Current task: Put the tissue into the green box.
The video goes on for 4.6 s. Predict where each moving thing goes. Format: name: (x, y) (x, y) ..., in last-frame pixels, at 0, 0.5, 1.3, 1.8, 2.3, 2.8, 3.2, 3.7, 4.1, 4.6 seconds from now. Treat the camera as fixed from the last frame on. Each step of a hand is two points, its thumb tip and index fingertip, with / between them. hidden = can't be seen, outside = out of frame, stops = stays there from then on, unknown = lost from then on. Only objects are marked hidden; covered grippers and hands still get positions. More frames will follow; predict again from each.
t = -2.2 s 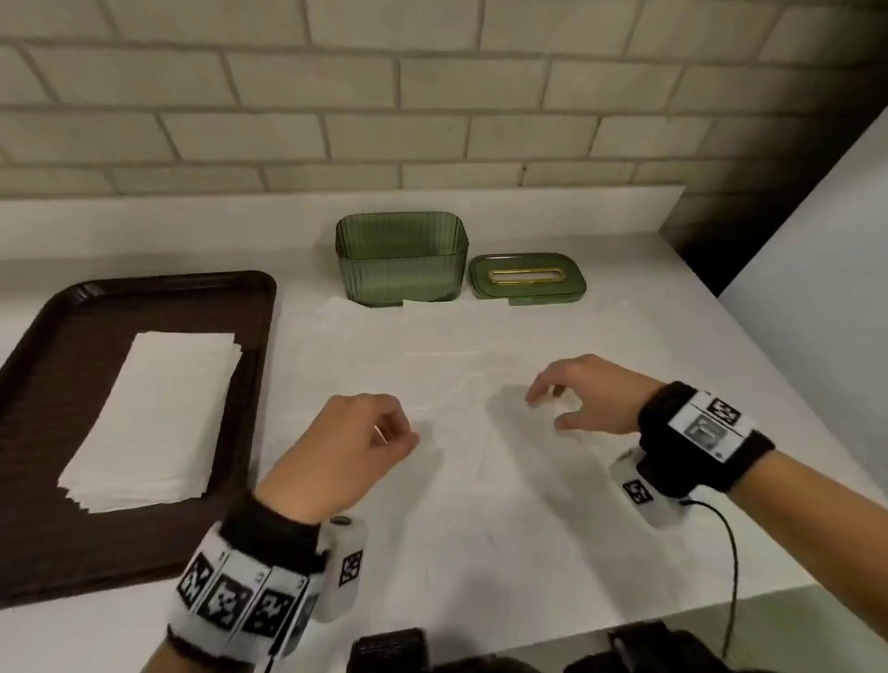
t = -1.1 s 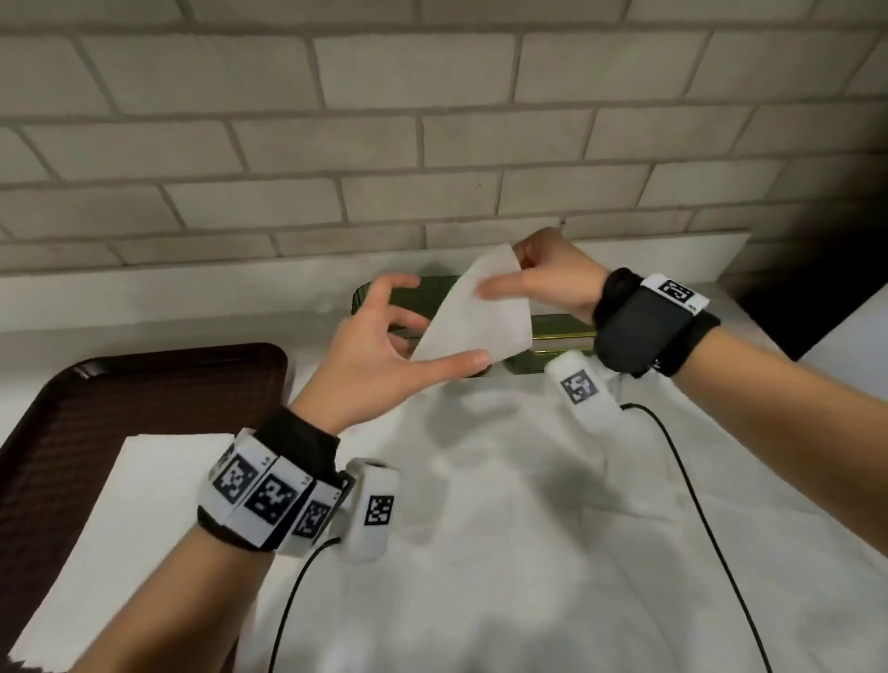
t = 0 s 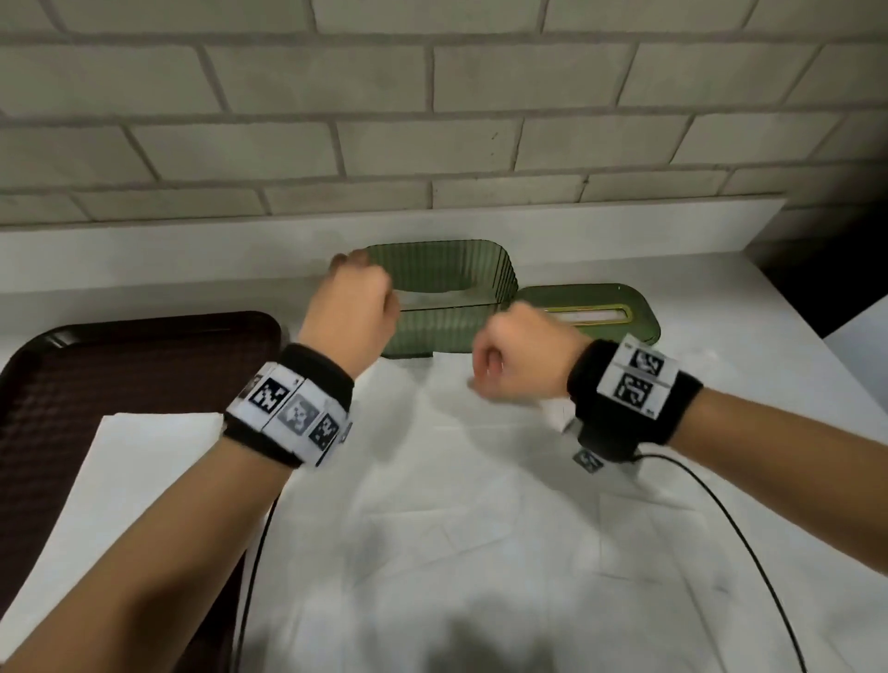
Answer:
white folded tissue: (465, 384) (482, 384) (431, 276) (433, 305) (433, 305) hidden hidden hidden hidden hidden
white folded tissue: hidden hidden hidden (416, 433) (413, 436) (405, 297) (433, 275) (418, 316) stops
left hand: (390, 290)/(380, 310) (472, 396)/(468, 375) (391, 272)/(378, 274) (379, 361)/(365, 370) (402, 452)/(370, 390) (363, 262)/(341, 254) (380, 271)/(379, 262) (352, 303)/(350, 311) (364, 434)/(399, 376) (374, 425)/(392, 382)
right hand: (474, 382)/(485, 376) (492, 374)/(485, 371) (486, 269)/(473, 277) (453, 363)/(456, 366) (418, 413)/(456, 406) (448, 326)/(457, 273) (484, 262)/(475, 254) (461, 295)/(464, 304) (463, 441)/(452, 399) (464, 448)/(452, 388)

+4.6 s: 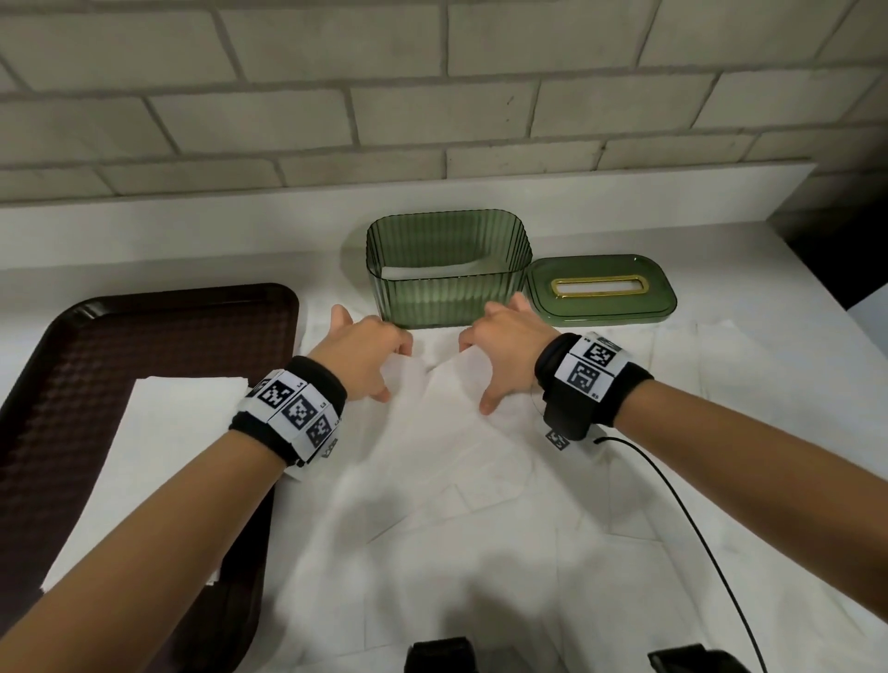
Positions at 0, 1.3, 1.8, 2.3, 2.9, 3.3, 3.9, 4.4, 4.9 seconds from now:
white folded tissue: (400, 389) (373, 218) (465, 264) (460, 265) (452, 266) (446, 267) hidden hidden hidden
white folded tissue: (455, 395) (544, 284) (551, 339) (507, 226) (541, 159) (498, 188) (443, 261) hidden hidden
white folded tissue: hidden hidden hidden (550, 291) (545, 262) (473, 316) (399, 347) (441, 278) (449, 253)
left hand: (390, 392)/(407, 352) (320, 212)/(300, 204) (423, 245)/(403, 202) (480, 304)/(439, 240) (504, 302)/(493, 255) (440, 339)/(420, 297) (359, 315)/(375, 311) (402, 273)/(386, 273) (402, 239)/(385, 224)
right hand: (478, 414)/(466, 357) (583, 238)/(583, 221) (596, 287)/(581, 271) (565, 213)/(578, 221) (602, 177)/(612, 182) (553, 181)/(562, 180) (455, 222)/(463, 194) (489, 243)/(515, 248) (491, 231)/(492, 228)

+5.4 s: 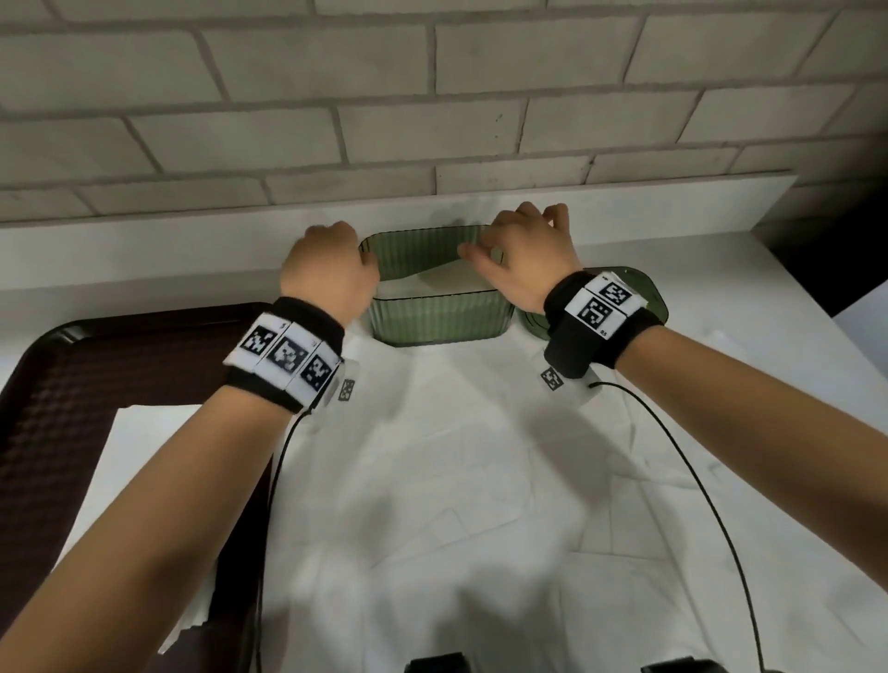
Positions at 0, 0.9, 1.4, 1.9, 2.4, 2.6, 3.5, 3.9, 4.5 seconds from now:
white folded tissue: hidden (415, 410) (379, 306) (437, 228) (439, 277) (419, 277) hidden hidden hidden
white folded tissue: hidden hidden hidden hidden hidden hidden (413, 272) (439, 267) (416, 286)
left hand: (362, 249)/(349, 270) (383, 373)/(389, 373) (387, 279)/(384, 273) (380, 224)/(361, 180) (411, 273)/(397, 275) (341, 293)/(340, 307) (364, 268)/(347, 262) (390, 270)/(389, 274) (353, 399)/(321, 382)
right hand: (466, 244)/(493, 271) (466, 432)/(471, 398) (461, 315)/(498, 285) (495, 195)/(531, 177) (472, 260)/(474, 253) (450, 320)/(447, 314) (460, 244)/(465, 219) (485, 238)/(486, 238) (448, 281)/(466, 296)

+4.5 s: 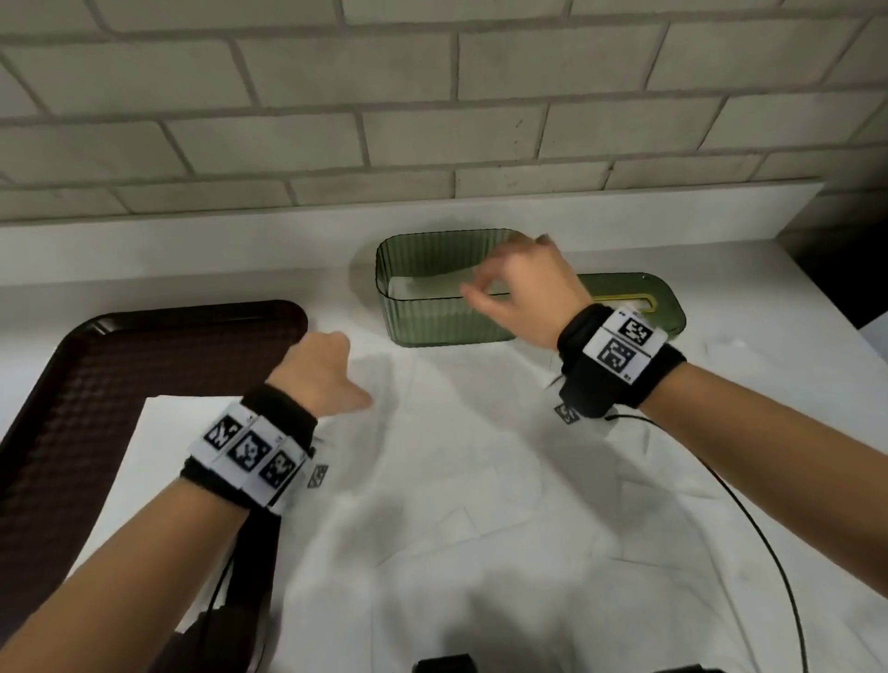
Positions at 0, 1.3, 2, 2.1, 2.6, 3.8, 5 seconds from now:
white folded tissue: hidden (435, 249) (445, 277) (444, 278) (434, 286) (440, 267) hidden
white folded tissue: (354, 409) (333, 367) (339, 341) (339, 340) (345, 341) (332, 331) (413, 280)
left hand: (369, 396)/(338, 378) (325, 343)/(338, 329) (332, 321)/(343, 292) (330, 322)/(340, 292) (338, 314)/(337, 271) (318, 306)/(299, 259) (401, 311)/(349, 236)
right hand: (464, 283)/(482, 298) (471, 231)/(479, 218) (467, 293)/(487, 256) (473, 271)/(496, 241) (446, 257)/(482, 286) (482, 272)/(493, 265) (442, 234)/(452, 215)

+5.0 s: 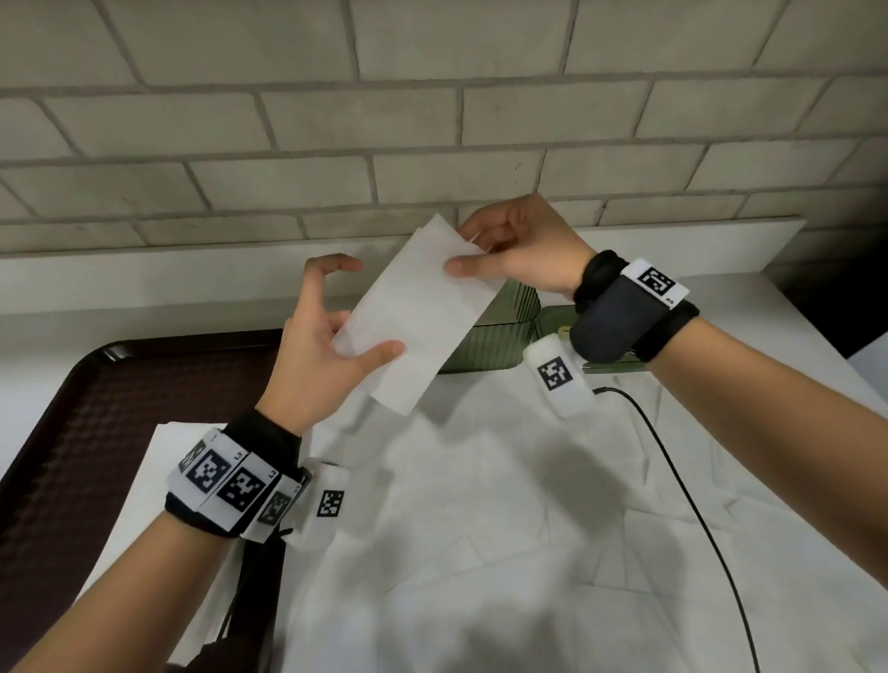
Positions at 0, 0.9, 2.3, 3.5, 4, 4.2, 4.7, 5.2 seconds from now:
white folded tissue: (420, 312) (444, 327) (461, 326) (457, 323) hidden hidden hidden hidden
white folded tissue: hidden hidden hidden (456, 408) (434, 363) (438, 363) hidden hidden
white folded tissue: hidden hidden hidden (496, 423) (487, 377) (481, 377) (475, 384) (457, 288)
left hand: (409, 342)/(361, 271) (417, 354)/(384, 291) (445, 310)/(430, 320) (444, 419)/(458, 397) (419, 314)/(456, 327) (460, 316)/(465, 312) (466, 347)/(457, 303) (424, 330)/(395, 277)
right hand: (448, 269)/(457, 252) (477, 249)/(480, 277) (460, 304)/(490, 325) (510, 426)/(498, 395) (501, 336)/(481, 284) (483, 320)/(464, 260) (467, 321)/(458, 253) (501, 253)/(503, 242)

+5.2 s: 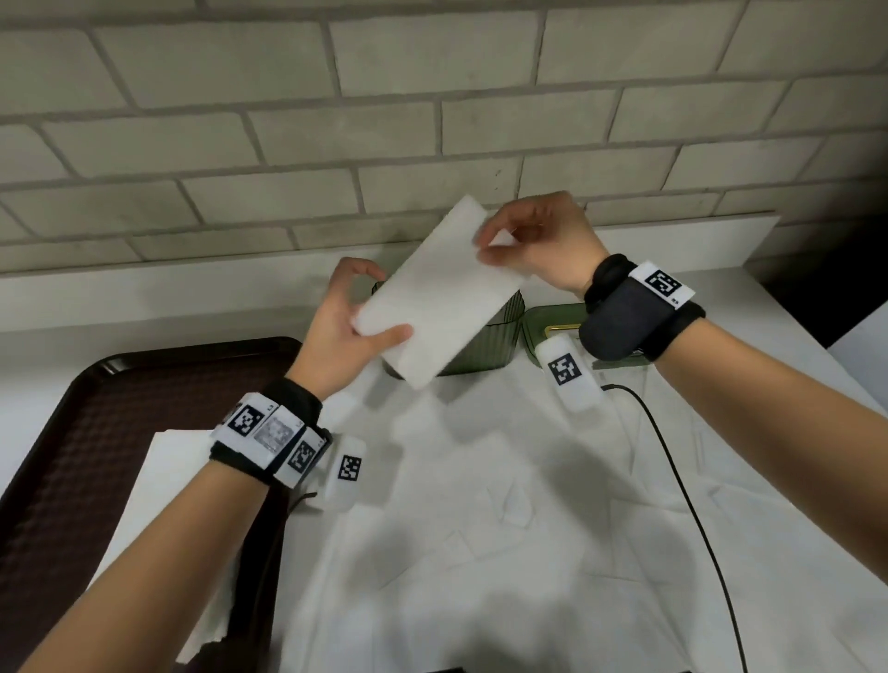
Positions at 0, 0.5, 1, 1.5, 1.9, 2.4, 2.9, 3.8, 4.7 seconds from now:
white folded tissue: (441, 291) (445, 312) (443, 323) (445, 327) (445, 327) (445, 327) (445, 327) hidden hidden
white folded tissue: hidden hidden hidden hidden hidden hidden (479, 529) (460, 456) hidden
white folded tissue: hidden hidden hidden hidden hidden hidden (555, 547) (531, 413) (435, 443)
spread of loose white tissues: (506, 541) (506, 541) (506, 541) (506, 541) (537, 559) (542, 520) (539, 548) (549, 583) (549, 583)
left hand: (410, 332)/(381, 282) (407, 303)/(410, 304) (415, 301)/(388, 309) (371, 518)/(357, 467) outside/(494, 548) (431, 592)/(467, 480) (490, 549)/(469, 465) (451, 391)/(451, 374) (428, 436)/(387, 373)
right hand: (482, 256)/(482, 246) (469, 283)/(502, 322) (448, 296)/(508, 322) (575, 446)/(562, 422) (661, 634)/(634, 491) (603, 579)/(618, 467) (569, 600)/(561, 523) (544, 376)/(544, 334) (597, 511)/(573, 476)

